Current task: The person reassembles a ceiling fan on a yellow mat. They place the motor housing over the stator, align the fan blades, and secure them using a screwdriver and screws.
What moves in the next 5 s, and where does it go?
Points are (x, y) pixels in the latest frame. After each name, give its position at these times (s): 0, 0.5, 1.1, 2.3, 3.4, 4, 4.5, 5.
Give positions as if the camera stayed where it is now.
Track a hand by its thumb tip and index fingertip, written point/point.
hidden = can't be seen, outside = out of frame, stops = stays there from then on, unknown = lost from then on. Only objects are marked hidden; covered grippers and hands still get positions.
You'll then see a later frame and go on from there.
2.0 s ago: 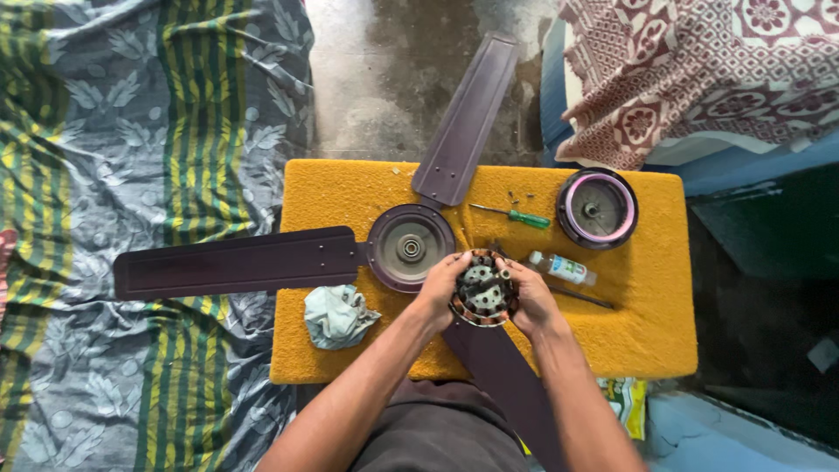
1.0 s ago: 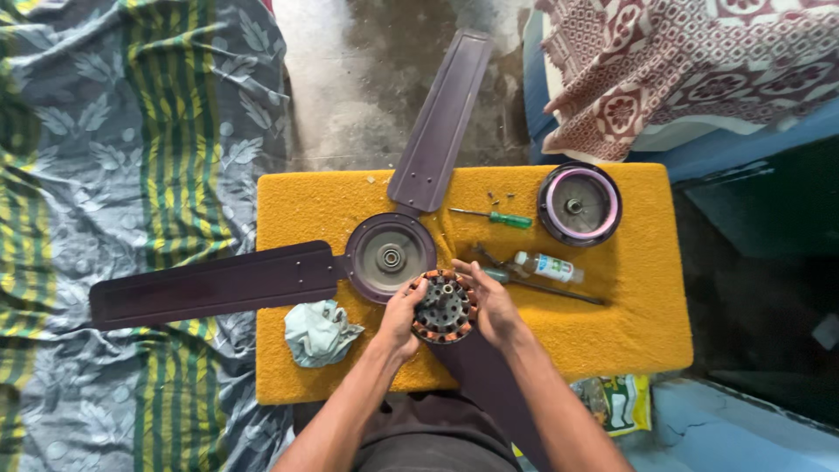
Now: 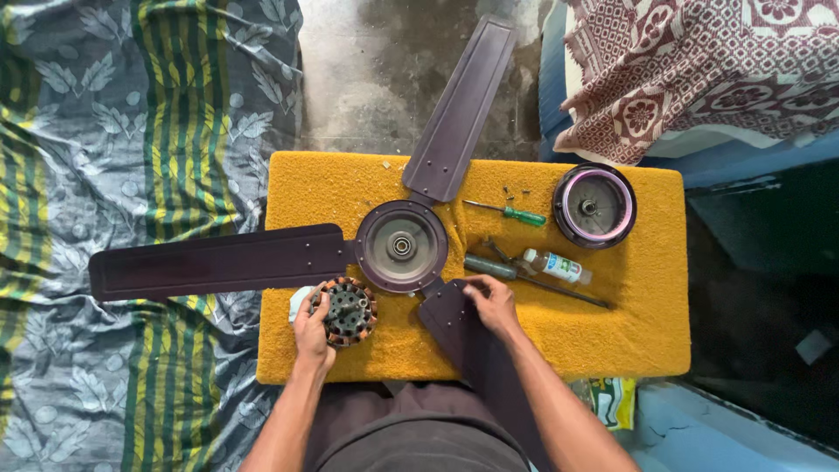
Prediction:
round stator with copper coils: (345, 312) (353, 315) (359, 312) (406, 303) (605, 217) (593, 206) stops
purple three-blade fan hub assembly: (401, 246) (407, 250) (393, 231) stops
left hand: (325, 296)/(326, 284) (339, 295)/(337, 289) (335, 295)/(338, 290) (391, 279)/(389, 273) (548, 214)/(532, 204) (554, 212)/(537, 202) (554, 210)/(539, 200) (566, 219)/(545, 212)
right hand: (464, 289)/(468, 277) (429, 340)/(461, 274) (429, 316)/(451, 255) (462, 314)/(465, 273) (643, 208)/(631, 208) (617, 193)/(613, 196) (604, 199)/(604, 199) (603, 199)/(604, 197)

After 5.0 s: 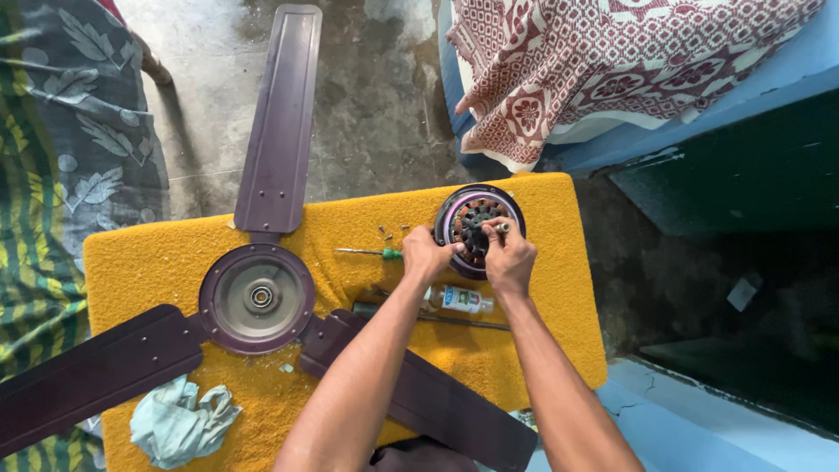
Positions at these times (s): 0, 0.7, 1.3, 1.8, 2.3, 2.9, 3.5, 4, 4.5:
round stator with copper coils: (477, 232) (476, 235) (474, 234) (471, 235) (476, 232) (481, 241) (364, 316) (251, 397) (262, 387)
motor housing with pink ring: (478, 231) (478, 235) (476, 234) (473, 236) (475, 234) (479, 241) (365, 314) (250, 400) (260, 391)
left hand: (461, 248)/(441, 241) (459, 251)/(438, 241) (454, 253)/(438, 240) (454, 254)/(435, 239) (454, 253)/(435, 237) (458, 249)/(440, 229) (312, 308)/(322, 304) (204, 389)/(215, 392) (218, 377)/(229, 381)
right hand: (486, 227)/(488, 224) (483, 226)/(487, 224) (493, 241)/(498, 234) (472, 237)/(498, 228) (499, 204)/(511, 236) (506, 257)/(508, 250) (403, 327)/(404, 290) (304, 310)/(336, 284) (309, 276)/(329, 284)

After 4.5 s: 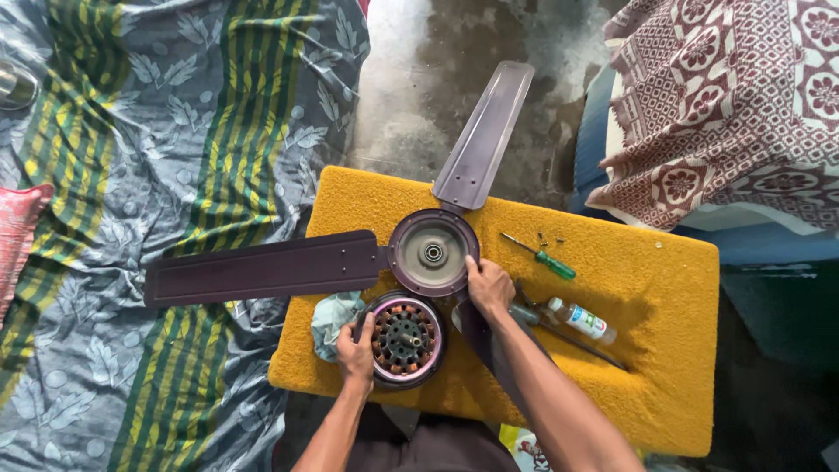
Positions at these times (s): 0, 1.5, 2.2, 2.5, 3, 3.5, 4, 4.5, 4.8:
round stator with copper coils: (404, 338) (418, 309) (418, 316) (458, 401) (458, 401) (458, 401) (417, 353) (399, 333) (393, 316)
motor housing with pink ring: (401, 341) (420, 312) (419, 326) (469, 426) (469, 426) (469, 426) (469, 426) (406, 340) (393, 307)
purple three-blade fan hub assembly: (433, 253) (438, 222) (443, 246) (440, 247) (520, 201) (536, 252) (472, 273) (442, 276) (440, 278)
left hand: (369, 317)/(368, 325) (370, 236)/(370, 230) (380, 285)/(375, 268) (380, 270)/(377, 257) (471, 202)/(463, 188) (465, 229)/(492, 221) (441, 268)/(439, 254) (392, 328)/(374, 318) (387, 309)/(377, 300)
right hand: (468, 258)/(475, 272) (472, 235)/(473, 258) (481, 254)/(490, 277) (480, 257)/(479, 279) (519, 243)/(515, 254) (511, 301)/(503, 314) (510, 243)/(484, 256) (483, 237)/(466, 256) (482, 237)/(467, 257)

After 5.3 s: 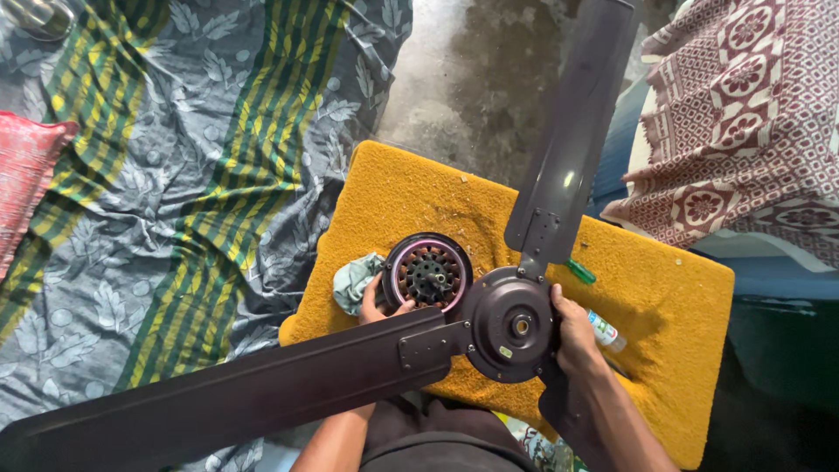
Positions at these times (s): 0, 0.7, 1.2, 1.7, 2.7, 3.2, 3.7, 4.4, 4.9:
round stator with copper coils: (429, 275) (460, 244) hidden hidden hidden hidden hidden hidden hidden
motor housing with pink ring: (427, 275) (455, 250) (454, 244) (454, 244) hidden hidden hidden hidden hidden
purple three-blade fan hub assembly: (513, 324) (505, 298) (481, 281) (490, 270) (480, 274) (477, 272) stops
left hand: (408, 303)/(386, 274) (436, 282)/(411, 253) (445, 339)/(445, 322) (474, 263)/(448, 250) (464, 273)/(440, 254) (444, 283)/(425, 245) (434, 258)/(431, 249) (437, 249)/(430, 245) (445, 239)/(438, 235)
right hand: (557, 286)/(530, 297) (555, 262)/(527, 270) (530, 243)/(509, 258) (529, 235)/(511, 251) (518, 252)/(514, 260) (507, 276)/(520, 250) (510, 269)/(516, 255) (512, 273)/(507, 260) (511, 287)/(508, 268)

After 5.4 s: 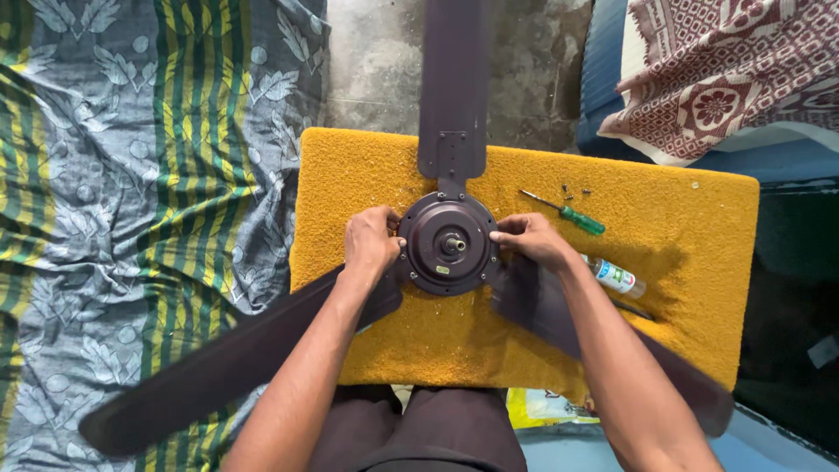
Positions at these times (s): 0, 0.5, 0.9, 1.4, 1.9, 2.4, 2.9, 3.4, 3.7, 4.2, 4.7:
right hand: (492, 237)/(489, 233) (488, 225)/(488, 230) (491, 234)/(489, 233) (491, 227)/(494, 233) (490, 228)/(492, 231) (492, 231)/(492, 233) (491, 231)/(491, 231) (491, 229)/(492, 231) (491, 228)/(492, 231) (486, 228)/(488, 231) (555, 196)/(561, 190)

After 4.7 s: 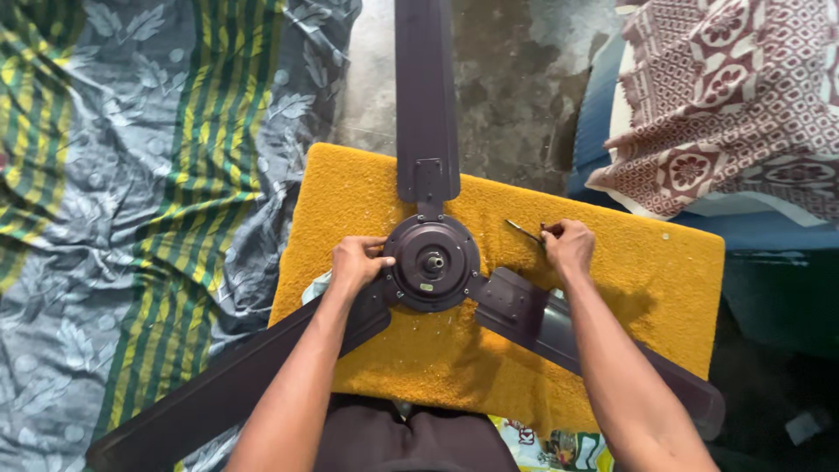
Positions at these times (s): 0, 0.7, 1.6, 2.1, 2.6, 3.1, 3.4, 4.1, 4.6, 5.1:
left hand: (393, 262)/(385, 238) (411, 265)/(383, 239) (404, 260)/(391, 240) (390, 254)/(391, 240) (392, 256)/(393, 243) (409, 264)/(390, 242) (407, 266)/(392, 243) (392, 254)/(391, 241) (396, 254)/(391, 244) (410, 267)/(374, 237)
right hand: (544, 232)/(550, 228) (461, 235)/(459, 227) (400, 246)/(399, 242) (396, 239)/(400, 236) (393, 243)/(399, 236) (391, 241)/(396, 236) (398, 242)/(397, 235) (387, 251)/(398, 233) (393, 247)/(398, 234) (430, 208)/(444, 215)

